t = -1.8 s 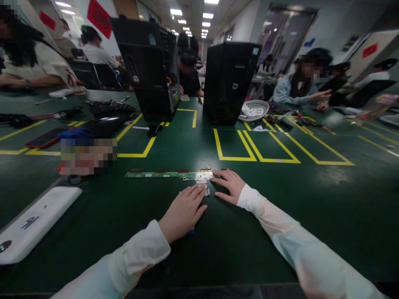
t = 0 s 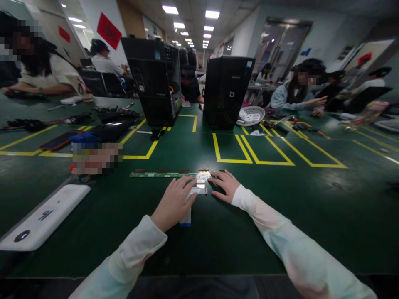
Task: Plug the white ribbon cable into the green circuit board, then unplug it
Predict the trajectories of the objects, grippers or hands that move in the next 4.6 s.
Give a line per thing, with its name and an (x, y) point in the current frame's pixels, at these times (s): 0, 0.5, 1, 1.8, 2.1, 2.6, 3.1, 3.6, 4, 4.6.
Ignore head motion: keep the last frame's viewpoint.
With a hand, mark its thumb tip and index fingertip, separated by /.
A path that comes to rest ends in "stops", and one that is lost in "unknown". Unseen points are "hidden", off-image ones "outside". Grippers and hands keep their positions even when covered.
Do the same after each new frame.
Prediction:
long green circuit board: (182, 174) (182, 175) (181, 175) (180, 176) (183, 178) (206, 188) (244, 190) (268, 191) (286, 186) (310, 178)
white ribbon cable with blue tip: (189, 199) (187, 200) (187, 200) (187, 199) (190, 201) (216, 213) (242, 210) (254, 197) (271, 188) (294, 178)
left hand: (197, 194)/(197, 182) (141, 218)/(141, 202) (141, 210)/(137, 197) stops
right hand: (212, 193)/(208, 180) (212, 192)/(207, 179) (207, 196)/(201, 185) (205, 201)/(199, 186) (209, 206)/(203, 188) (236, 222)/(228, 201) (263, 227)/(259, 207) (274, 216)/(275, 202) (287, 203)/(291, 194) (308, 189)/(314, 188)

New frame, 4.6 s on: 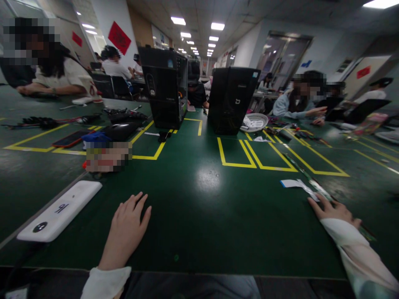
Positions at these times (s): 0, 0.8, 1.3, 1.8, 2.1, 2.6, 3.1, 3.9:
white ribbon cable with blue tip: (297, 184) (297, 174) (296, 176) (281, 176) (252, 174) (190, 195) (171, 225) (171, 225)
right hand: (311, 195)/(317, 195) (306, 184)/(315, 186) (307, 185)/(316, 187) (296, 186)/(298, 182) (266, 179)/(264, 175) (209, 194)/(204, 187) (198, 224)/(187, 207) (308, 182)/(327, 187)

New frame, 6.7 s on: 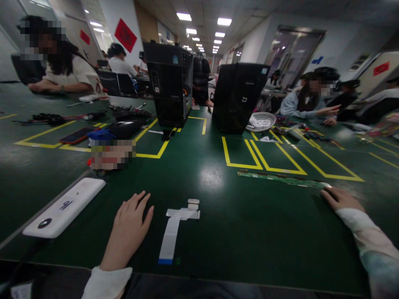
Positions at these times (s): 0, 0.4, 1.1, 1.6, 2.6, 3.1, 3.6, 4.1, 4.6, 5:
long green circuit board: hidden (225, 175) (193, 175) (195, 175) (197, 171) (196, 172) (196, 173) (196, 173) (199, 176) (201, 177)
white ribbon cable with blue tip: (173, 226) (173, 226) (173, 226) (173, 226) (196, 202) stops
left hand: (153, 208)/(149, 195) (152, 208)/(148, 195) (153, 208)/(149, 195) (171, 219)/(178, 203) (213, 204)/(217, 192) (218, 211)/(215, 192) (216, 209)/(216, 192) (219, 208)/(217, 190) (213, 198)/(215, 185) (180, 212)/(181, 197)

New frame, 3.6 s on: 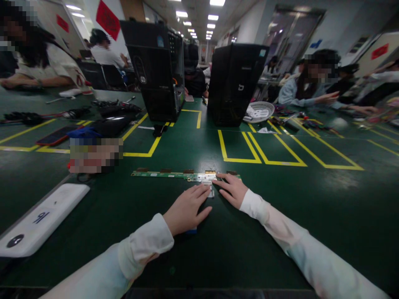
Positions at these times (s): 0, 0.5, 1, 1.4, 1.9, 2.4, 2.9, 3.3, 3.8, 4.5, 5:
long green circuit board: (186, 175) (186, 176) (187, 177) (187, 178) (185, 178) (185, 178) (185, 178) (189, 180) (221, 189) (295, 193) (336, 195)
white ribbon cable with blue tip: (195, 201) (194, 200) (194, 202) (192, 203) (192, 203) (192, 203) (192, 202) (196, 204) (234, 216) (280, 198) (303, 189)
left hand: (212, 209)/(212, 190) (215, 208)/(213, 188) (209, 198)/(211, 183) (173, 216)/(175, 198) (157, 215)/(157, 199) stops
right hand: (220, 191)/(212, 182) (220, 191)/(212, 182) (218, 191)/(212, 181) (219, 191)/(212, 181) (218, 191)/(212, 181) (209, 199)/(203, 186) (208, 199)/(203, 186) (212, 201)/(207, 188) (251, 214)/(241, 199) unknown

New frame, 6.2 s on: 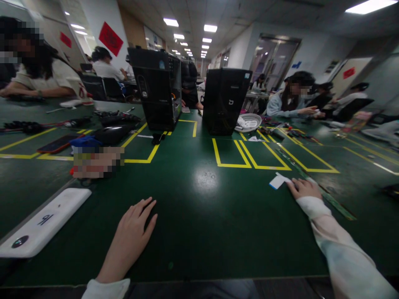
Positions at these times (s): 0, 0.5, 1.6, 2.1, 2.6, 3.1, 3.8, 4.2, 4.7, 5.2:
long green circuit board: (308, 178) (308, 178) (308, 178) (308, 178) (309, 179) (309, 182) (308, 187) (312, 185) (310, 185) (297, 182)
white ribbon cable with blue tip: hidden (222, 175) (173, 222) stops

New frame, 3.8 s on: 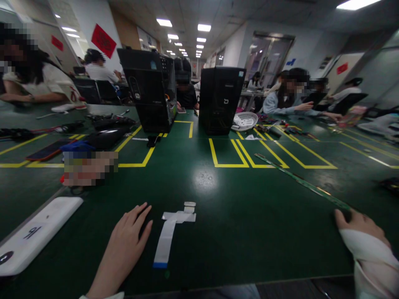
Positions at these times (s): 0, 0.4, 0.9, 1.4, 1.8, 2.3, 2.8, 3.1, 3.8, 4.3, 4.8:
long green circuit board: (307, 185) (311, 182) (309, 182) (296, 180) (252, 169) (200, 174) (177, 177) (178, 177) (175, 187) stops
white ribbon cable with blue tip: (169, 228) (169, 228) (169, 228) (169, 228) (169, 228) (169, 228) (169, 228) (169, 228) (169, 228) (171, 227) (182, 213)
left hand: (151, 222)/(151, 206) (152, 222)/(151, 206) (151, 222)/(149, 206) (151, 222)/(149, 206) (150, 222)/(149, 207) (151, 222)/(150, 206) (152, 222)/(150, 206) (151, 222)/(150, 206) (154, 223)/(154, 205) (187, 228)/(198, 214) (199, 211)/(201, 206)
right hand: (337, 206)/(349, 213) (350, 201)/(355, 206) (347, 201)/(356, 203) (334, 194)/(338, 191) (288, 184)/(286, 177) (240, 184)/(238, 175) (213, 193)/(210, 181) (201, 193)/(200, 180) (202, 202)/(198, 189) stops

